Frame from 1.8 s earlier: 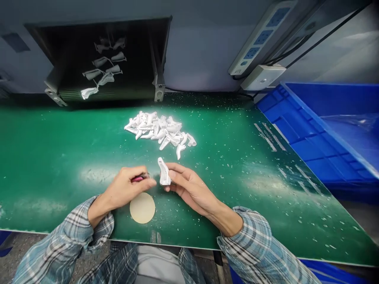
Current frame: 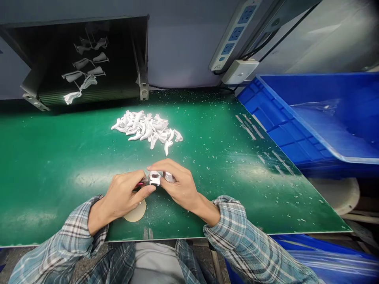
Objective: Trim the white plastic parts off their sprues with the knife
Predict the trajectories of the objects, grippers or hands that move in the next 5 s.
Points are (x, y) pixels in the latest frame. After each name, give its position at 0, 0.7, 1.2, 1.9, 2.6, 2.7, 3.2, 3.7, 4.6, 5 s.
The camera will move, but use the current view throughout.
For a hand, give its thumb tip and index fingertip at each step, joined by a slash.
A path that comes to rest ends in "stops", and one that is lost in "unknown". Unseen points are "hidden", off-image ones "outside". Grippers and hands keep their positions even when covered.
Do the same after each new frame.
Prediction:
pink-handled knife: (141, 184) (130, 177) (135, 173) (135, 172) (139, 174) (139, 174) (132, 176) (126, 164) (138, 175) (136, 186)
handful of white plastic parts: (159, 177) (155, 173) (158, 172) (155, 169) (155, 169) (155, 169) (152, 170) (149, 174) stops
left hand: (152, 184)/(138, 190) (139, 173)/(141, 170) (145, 175)/(130, 177) (142, 174)/(138, 175) (143, 176)/(144, 172) (143, 175)/(143, 171) (140, 172)/(135, 169) (129, 166)/(132, 162) (151, 186)/(133, 184) (150, 188)/(134, 196)
right hand: (155, 174)/(147, 171) (147, 178)/(145, 169) (149, 175)/(154, 172) (154, 166)/(151, 171) (156, 164)/(152, 171) (156, 164)/(151, 170) (152, 169)/(146, 170) (150, 172)/(143, 169) (152, 175)/(145, 171) (150, 178)/(145, 174)

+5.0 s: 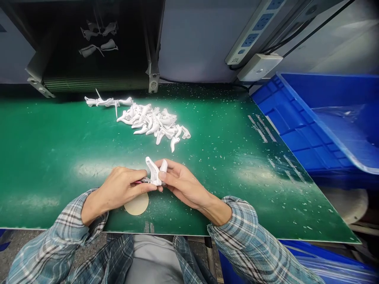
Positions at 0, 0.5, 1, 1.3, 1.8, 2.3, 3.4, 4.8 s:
pink-handled knife: (140, 181) (129, 179) (118, 176) (145, 174) (146, 180) (145, 182) (141, 169) (146, 166)
handful of white plastic parts: (156, 172) (172, 170) (177, 166) (176, 176) (180, 178) (179, 180) (175, 170) (178, 173)
white plastic part: hidden (137, 131) (167, 159) (163, 170) (162, 178) (162, 179) (158, 170) (160, 163)
left hand: (156, 184)/(138, 190) (136, 136)/(136, 132) (157, 180)/(160, 175) (154, 175)/(147, 175) (156, 180)/(143, 186) (157, 183)/(143, 189) (152, 172)/(134, 174) (149, 170)/(147, 167)
right hand: (157, 174)/(151, 169) (171, 154)/(168, 160) (159, 162)/(153, 159) (158, 172)/(152, 162) (161, 174)/(158, 171) (161, 175)/(158, 172) (155, 171)/(157, 168) (162, 160)/(158, 166)

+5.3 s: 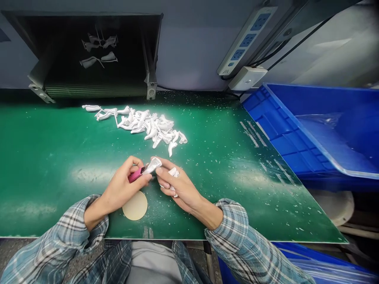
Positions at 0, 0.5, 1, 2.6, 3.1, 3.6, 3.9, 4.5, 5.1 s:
pink-handled knife: (136, 174) (138, 165) (141, 167) hidden (133, 170) (140, 182) (141, 184) (132, 174) (139, 172)
handful of white plastic parts: (174, 177) (171, 180) (172, 182) (174, 177) (174, 169) (170, 183) (170, 184) (170, 179) (172, 173)
white plastic part: hidden hidden hidden hidden (158, 166) (158, 179) (158, 179) (152, 174) (157, 174)
left hand: (146, 171)/(139, 170) (135, 165)/(140, 164) (153, 181)/(141, 169) unknown
right hand: (157, 169)/(152, 163) (157, 168)/(149, 169) (158, 168)/(151, 169) (166, 158)/(165, 165) (158, 166)/(152, 161) (161, 179)/(149, 172) (161, 179)/(150, 171) (152, 180)/(148, 168) (154, 177)/(156, 173)

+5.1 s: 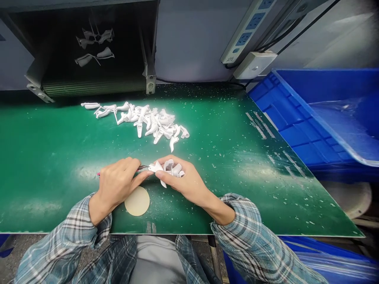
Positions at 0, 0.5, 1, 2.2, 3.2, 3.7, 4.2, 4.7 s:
pink-handled knife: (140, 168) (141, 171) (146, 171) (127, 169) (142, 166) (140, 184) (127, 139) (128, 135)
white plastic part: (158, 170) (157, 170) (162, 163) (148, 166) (153, 168) (154, 175) hidden hidden
white plastic part: (140, 128) (140, 128) (140, 128) (140, 128) (140, 128) (140, 128) (140, 128) (139, 140)
left hand: (150, 170)/(135, 171) (149, 171)/(134, 176) (148, 173)/(152, 169) (144, 167)/(143, 166) (155, 180)/(142, 170) (155, 188)/(138, 190) (137, 141)/(136, 138) (139, 137)/(136, 136)
right hand: (155, 173)/(157, 169) (156, 172)/(156, 168) (165, 159)/(162, 163) (157, 168)/(148, 163) (158, 168)/(148, 161) (159, 175)/(146, 168) (170, 154)/(161, 153) (174, 153)/(171, 156)

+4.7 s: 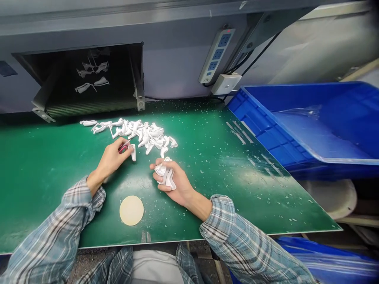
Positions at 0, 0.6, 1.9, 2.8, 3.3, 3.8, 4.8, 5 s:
pink-handled knife: (123, 148) (132, 180) (129, 182) (134, 178) (132, 178) (140, 183) (127, 174) (132, 182)
handful of white plastic parts: (166, 174) (161, 177) (158, 182) (162, 180) (163, 180) (164, 179) (160, 182) (161, 183)
white plastic part: (133, 151) (146, 174) (141, 176) (145, 175) (147, 171) (148, 170) (145, 172) (143, 170)
left hand: (133, 149)/(130, 148) (148, 184)/(141, 178) (140, 179)/(140, 180) (143, 180)/(127, 184) (139, 179)/(134, 181) (144, 184)/(147, 182) (133, 174)/(132, 173) (141, 178)/(137, 177)
right hand: (162, 162)/(160, 164) (146, 179)/(146, 175) (143, 186)/(145, 176) (145, 180)/(148, 177) (149, 173)/(148, 175) (154, 166)/(151, 174) (150, 169)/(146, 175) (149, 172)/(143, 168)

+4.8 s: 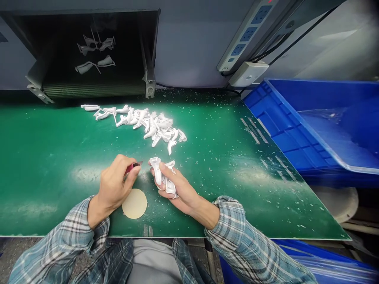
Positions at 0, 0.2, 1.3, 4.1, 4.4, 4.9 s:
pink-handled knife: (131, 167) (137, 175) (142, 169) hidden (82, 143) (107, 164)
sprue with two white parts: (95, 109) (95, 109) (95, 109) (84, 113) (68, 139) (138, 185)
sprue with two white parts: hidden hidden hidden (117, 117) (104, 127) (79, 139)
left hand: (139, 168)/(137, 166) (148, 172)/(142, 170) (154, 185)/(144, 170) (105, 124)/(107, 120) (89, 137)/(91, 133) (128, 164)/(129, 163)
right hand: (159, 163)/(152, 169) (157, 167)/(149, 161) (157, 167)/(154, 176) unknown

